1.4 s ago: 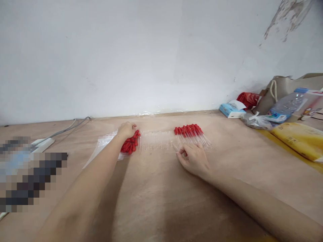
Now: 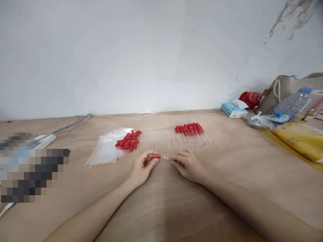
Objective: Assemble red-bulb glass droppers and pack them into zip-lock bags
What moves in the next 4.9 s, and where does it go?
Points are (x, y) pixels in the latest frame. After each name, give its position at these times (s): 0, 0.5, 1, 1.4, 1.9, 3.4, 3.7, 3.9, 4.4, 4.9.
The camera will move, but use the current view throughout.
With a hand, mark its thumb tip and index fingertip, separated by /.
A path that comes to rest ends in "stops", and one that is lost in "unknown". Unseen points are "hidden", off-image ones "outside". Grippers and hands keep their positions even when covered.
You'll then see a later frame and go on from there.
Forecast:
red rubber bulb: (156, 157) (157, 164) (157, 168) (162, 151) (180, 128) hidden hidden hidden hidden hidden
clear glass dropper tube: (169, 159) (168, 162) (167, 166) (172, 157) (183, 136) hidden hidden hidden hidden hidden
red rubber bulb: hidden hidden hidden hidden hidden (139, 131) (146, 140) (153, 148) (155, 155) (155, 160)
clear glass dropper tube: hidden hidden hidden hidden hidden (180, 146) (177, 145) (175, 145) (168, 154) (167, 160)
left hand: (158, 160)/(158, 155) (160, 165)/(164, 165) (162, 168)/(165, 169) (157, 163)/(156, 151) (156, 165)/(159, 161) (143, 130)/(140, 134) unknown
right hand: (173, 162)/(168, 160) (174, 162)/(167, 162) (171, 165)/(168, 169) (176, 158)/(174, 161) (182, 133)/(183, 138) (183, 147)/(184, 150) (182, 148)/(181, 149) (180, 151)/(175, 147) (175, 158)/(169, 156) (173, 160)/(167, 160)

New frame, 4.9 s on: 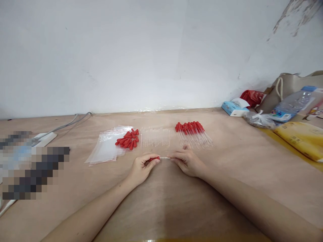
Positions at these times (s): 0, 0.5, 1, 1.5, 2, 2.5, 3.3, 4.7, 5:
red rubber bulb: (155, 159) (157, 165) (159, 155) (182, 127) hidden hidden hidden hidden hidden
clear glass dropper tube: (167, 158) (168, 162) (168, 159) (185, 135) hidden hidden hidden hidden hidden
red rubber bulb: hidden hidden hidden hidden hidden (128, 144) (153, 159) (159, 166) (163, 152)
clear glass dropper tube: hidden hidden hidden hidden (169, 136) (168, 137) (175, 149) (169, 164) (172, 157)
left hand: (158, 160)/(161, 159) (162, 166)/(164, 166) (156, 159)/(159, 150) (152, 156)/(154, 155) (139, 147)/(137, 146) (135, 145)/(133, 146) (154, 161)/(156, 157) (163, 167)/(166, 166) (156, 159)/(158, 149)
right hand: (173, 159)/(167, 159) (173, 161)/(170, 164) (173, 158)/(173, 161) (187, 132)/(188, 136) (169, 135)/(173, 138) (169, 136)/(172, 139) (182, 154)/(176, 151) (173, 164)/(170, 165) (175, 157)/(175, 160)

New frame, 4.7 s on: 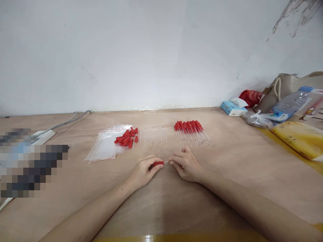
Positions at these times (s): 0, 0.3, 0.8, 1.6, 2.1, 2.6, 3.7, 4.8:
red rubber bulb: (158, 163) (162, 150) (174, 128) (174, 127) (174, 127) (174, 127) (174, 127) hidden
clear glass dropper tube: (168, 162) (171, 155) (177, 135) hidden hidden hidden hidden hidden
red rubber bulb: hidden hidden hidden (133, 139) (150, 154) (151, 154) (157, 163) (177, 127)
clear glass dropper tube: hidden hidden hidden (166, 135) (173, 137) (168, 151) (167, 161) (179, 134)
left hand: (162, 164)/(165, 164) (155, 157)/(157, 147) (152, 157)/(154, 154) (136, 140)/(135, 141) (146, 157)/(149, 155) (155, 154)/(156, 154) (161, 164)/(163, 164) (152, 156)/(154, 154)
right hand: (172, 162)/(168, 163) (174, 155)/(174, 158) (175, 132)/(177, 136) (166, 134)/(169, 136) (175, 140)/(176, 141) (174, 155)/(169, 154) (172, 161)/(169, 164) (177, 132)/(179, 136)

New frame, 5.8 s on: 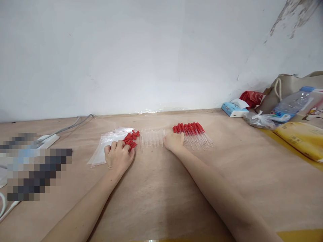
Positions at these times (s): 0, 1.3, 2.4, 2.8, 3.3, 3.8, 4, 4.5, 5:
red rubber bulb: (127, 147) (158, 160) (158, 164) (174, 136) (171, 130) stops
clear glass dropper tube: (166, 136) (170, 159) (168, 163) (180, 143) (175, 137) hidden hidden hidden hidden
red rubber bulb: hidden hidden hidden hidden hidden hidden hidden (137, 133) (147, 147)
clear glass dropper tube: hidden hidden hidden hidden hidden (165, 139) (165, 138) (171, 135) (177, 143)
left hand: (133, 147)/(130, 150) (161, 162)/(162, 161) (161, 166)/(164, 163) (157, 162)/(160, 158) (154, 159)/(156, 156) (133, 144)/(130, 145) (133, 139)/(130, 139) (136, 132)/(134, 133) (145, 150)/(147, 144)
right hand: (166, 136)/(168, 141) (176, 162)/(172, 162) (173, 164)/(176, 170) (179, 141)/(179, 146) (175, 137)/(175, 136) (168, 137)/(170, 138) (167, 138)/(170, 141) (174, 137)/(175, 140) (179, 149)/(175, 146)

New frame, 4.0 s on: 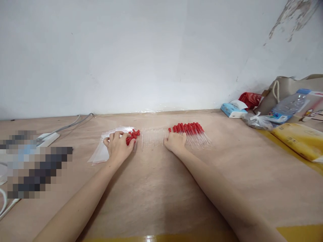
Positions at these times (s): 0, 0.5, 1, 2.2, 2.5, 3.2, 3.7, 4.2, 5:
red rubber bulb: hidden (137, 132) (147, 146) (155, 159) (155, 161) (166, 136) (172, 129) hidden hidden
clear glass dropper tube: (165, 137) (171, 135) (176, 142) (166, 159) (166, 159) (175, 142) (175, 136) hidden hidden
clear glass dropper tube: hidden hidden hidden hidden hidden hidden hidden (163, 137) (170, 153)
left hand: (133, 138)/(130, 138) (136, 131)/(134, 133) (145, 148)/(148, 143) (158, 160)/(159, 160) (159, 162)/(159, 162) (154, 159)/(154, 149) (155, 160)/(153, 158) (152, 158)/(155, 157) (156, 156)/(158, 153)
right hand: (167, 138)/(169, 140) (174, 137)/(175, 139) (178, 148)/(175, 145) (172, 159)/(167, 159) (172, 159)/(167, 160) (177, 143)/(177, 148) (176, 134)/(177, 137) (162, 137)/(166, 139) (177, 158)/(171, 154)

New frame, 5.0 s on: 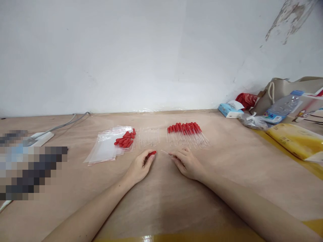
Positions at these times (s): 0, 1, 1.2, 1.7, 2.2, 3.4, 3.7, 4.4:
red rubber bulb: (152, 154) (155, 164) (154, 164) (152, 160) (180, 128) hidden hidden hidden
clear glass dropper tube: (168, 153) (166, 162) (165, 162) (160, 161) (184, 135) hidden hidden hidden
red rubber bulb: hidden hidden hidden hidden hidden hidden (133, 130) (140, 125)
clear glass dropper tube: hidden hidden hidden hidden hidden (165, 132) (167, 148) (173, 144)
left hand: (153, 156)/(156, 153) (158, 165)/(161, 166) (158, 165)/(160, 165) (157, 165)/(159, 157) (152, 163)/(155, 155) (139, 142)/(138, 143) (133, 128)/(129, 130) (141, 127)/(139, 128)
right hand: (174, 157)/(168, 154) (172, 160)/(167, 162) (170, 162)/(167, 163) (166, 161)/(163, 163) (182, 133)/(183, 137) (169, 136)/(171, 137) (176, 150)/(173, 152) (180, 150)/(175, 147)

